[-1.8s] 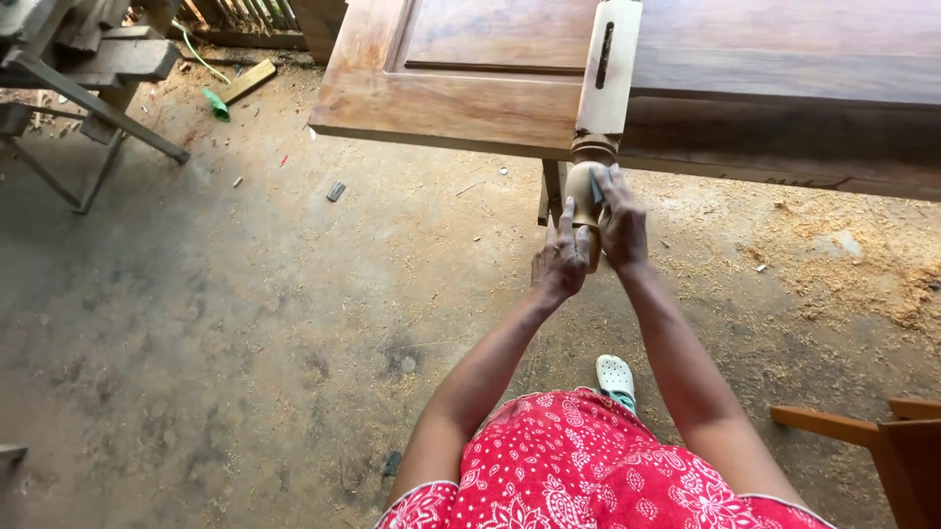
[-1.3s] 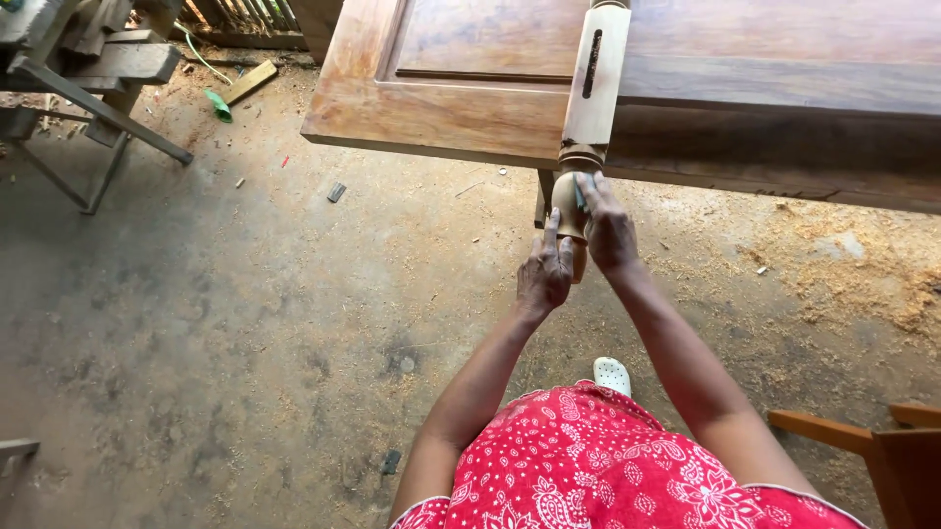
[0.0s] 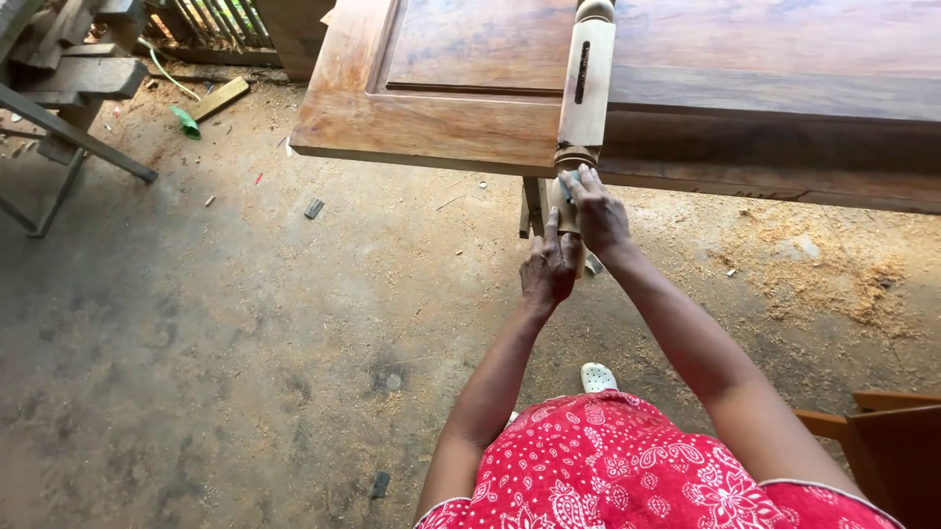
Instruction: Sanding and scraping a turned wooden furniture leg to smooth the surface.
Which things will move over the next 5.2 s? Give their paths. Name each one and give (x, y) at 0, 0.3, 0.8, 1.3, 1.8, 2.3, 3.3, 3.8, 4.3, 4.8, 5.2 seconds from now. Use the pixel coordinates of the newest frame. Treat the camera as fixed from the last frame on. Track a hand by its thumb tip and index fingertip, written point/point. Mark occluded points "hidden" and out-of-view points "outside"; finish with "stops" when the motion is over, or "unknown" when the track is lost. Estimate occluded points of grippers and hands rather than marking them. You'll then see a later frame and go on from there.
folded gray sandpaper: (569, 190) (567, 204) (571, 213) (580, 227) (590, 229) (592, 225) (590, 194) (577, 213) (576, 191) stops
left hand: (569, 235)/(550, 210) (561, 234)/(545, 213) (566, 233)/(550, 218) (556, 233)/(546, 213) (560, 237)/(548, 217) (555, 239)/(546, 221) (548, 233)/(540, 215) (554, 224)/(532, 226) (554, 217)/(530, 220) stops
right hand: (575, 193)/(568, 172) (567, 217)/(561, 191) (570, 225)/(567, 194) (583, 228)/(580, 205) (591, 234)/(592, 206) (590, 234)/(592, 205) (585, 202)/(585, 181) (573, 213)/(566, 198) (561, 197)/(555, 186) (554, 193)/(547, 184) (555, 195)/(546, 179)

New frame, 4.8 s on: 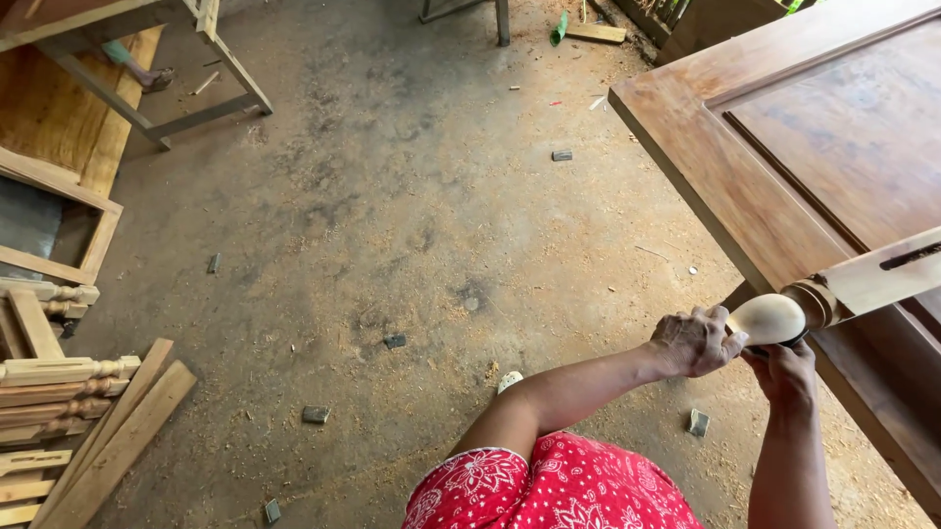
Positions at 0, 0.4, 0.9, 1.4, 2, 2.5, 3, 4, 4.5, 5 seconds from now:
folded gray sandpaper: (779, 345) (777, 344) (782, 341) (770, 343) (776, 342) (773, 342) (764, 349) (762, 353) (749, 357) (745, 356)
right hand: (761, 329)/(764, 317) (760, 332)/(769, 313) (762, 322)/(768, 310) (754, 327)/(765, 310) (752, 329)/(769, 305) (753, 333)/(768, 311) (745, 338)/(763, 314) (738, 351)/(752, 327) (724, 350)/(739, 326) (716, 353)/(731, 328)

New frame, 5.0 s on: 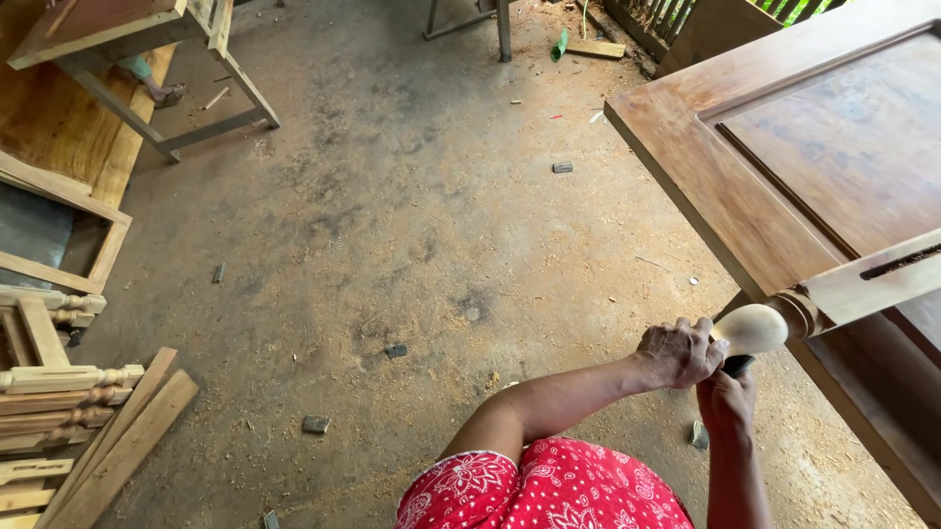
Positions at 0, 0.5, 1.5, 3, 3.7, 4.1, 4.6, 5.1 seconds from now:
turned wooden furniture leg: (856, 289) (871, 271) (846, 283) (860, 268) (864, 273) (858, 280) (862, 271) (863, 267)
folded gray sandpaper: (737, 364) (721, 371) (707, 319) (717, 334) (723, 321) (725, 328) (759, 310) (721, 334)
left hand: (724, 342)/(702, 327) (707, 339)/(695, 334) (655, 347)/(679, 346) (725, 314)/(750, 321) (728, 308)/(739, 312) (749, 310)/(757, 318) (756, 304)/(760, 310) (747, 316)/(753, 325)
right hand: (708, 362)/(723, 337) (705, 385)/(708, 365) (774, 368)/(820, 369) (811, 266)/(885, 252) (810, 272)/(886, 256) (810, 275)/(884, 257) (808, 269)/(882, 251) (813, 264)/(884, 251)

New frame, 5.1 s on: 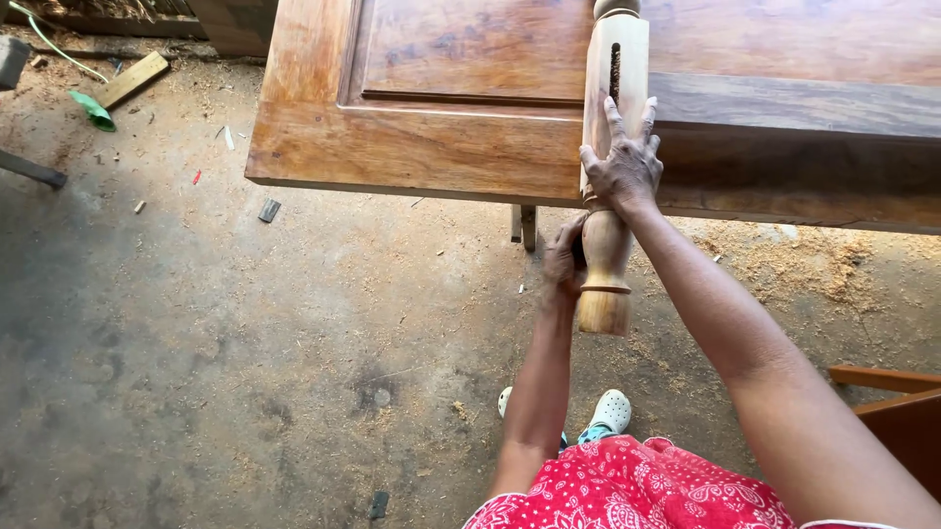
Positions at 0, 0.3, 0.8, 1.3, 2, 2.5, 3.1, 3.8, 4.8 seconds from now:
folded gray sandpaper: (579, 250) (583, 240) (582, 232) (581, 224) (581, 245) (578, 228) (579, 221) (580, 214) (547, 229)
left hand: (578, 219)/(586, 220) (581, 219)/(587, 218) (578, 219)/(591, 212) (572, 226)/(585, 215) (574, 221)/(586, 215) (579, 210)/(582, 206) (597, 201)/(597, 201) (578, 198)/(581, 197) (556, 217)/(563, 210)
right hand: (585, 152)/(612, 97) (585, 148)/(613, 93) (584, 149)/(613, 95) (582, 150)/(609, 91) (583, 147)/(609, 91) (592, 130)/(611, 92) (591, 132)/(610, 91) (587, 133)/(605, 90) (576, 175)/(591, 106)

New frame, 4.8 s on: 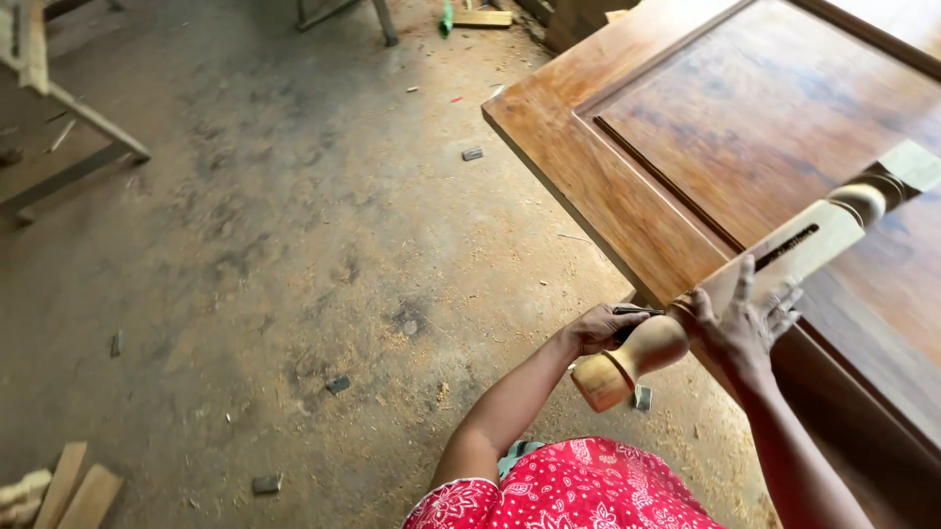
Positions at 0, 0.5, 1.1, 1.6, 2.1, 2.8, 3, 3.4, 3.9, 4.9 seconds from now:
turned wooden furniture leg: (754, 275) (738, 285) (723, 283) (728, 286) (747, 258) (728, 244) (721, 242) (724, 245) (735, 250) (740, 249)
folded gray sandpaper: (632, 316) (622, 307) (598, 318) (566, 345) (611, 328) (630, 278) (633, 274) (621, 266) (624, 267) (631, 270)
left hand: (648, 313)/(659, 315) (631, 301)/(636, 296) (602, 317)/(593, 310) (563, 337)/(567, 334) (609, 321)/(618, 337) (627, 304)/(637, 312) (637, 293)/(640, 301) (610, 284)/(621, 294) (613, 285)/(616, 292) (620, 290)/(631, 299)
right hand: (693, 296)/(758, 259) (682, 353)/(656, 303) (672, 338)/(642, 309) (652, 336)/(635, 308) (787, 217)/(810, 195) (787, 221)/(815, 186) (784, 219)/(814, 187) (786, 222)/(818, 193) (797, 226)/(830, 195) (801, 227)/(835, 191)

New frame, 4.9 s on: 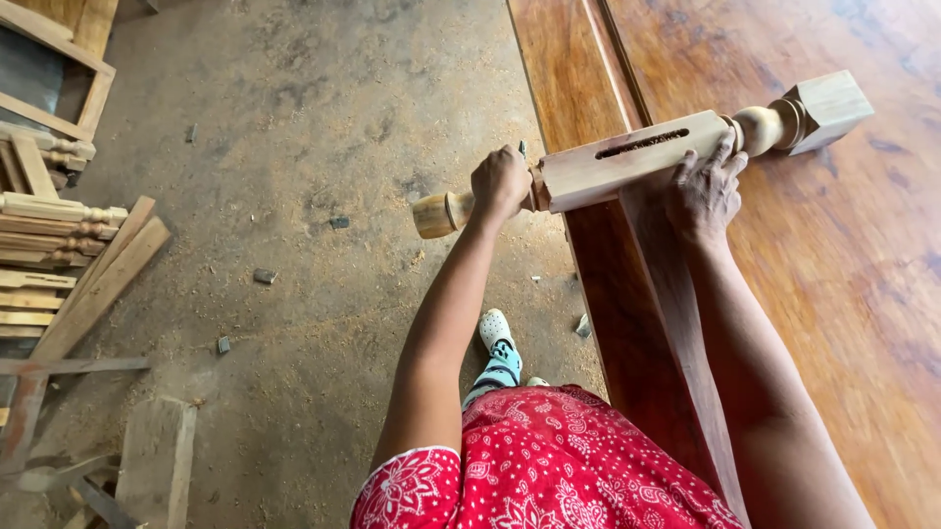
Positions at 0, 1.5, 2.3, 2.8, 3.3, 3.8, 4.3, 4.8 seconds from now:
folded gray sandpaper: (523, 151) (527, 176) (519, 180) (514, 181) (522, 168) (529, 155) (527, 172) (535, 195)
left hand: (508, 167)/(513, 178) (519, 185)/(517, 176) (516, 174)/(515, 178) (520, 183)/(517, 182) (513, 182)/(509, 184) (516, 179)/(516, 187) (520, 183)/(518, 180) (525, 209)/(512, 182)

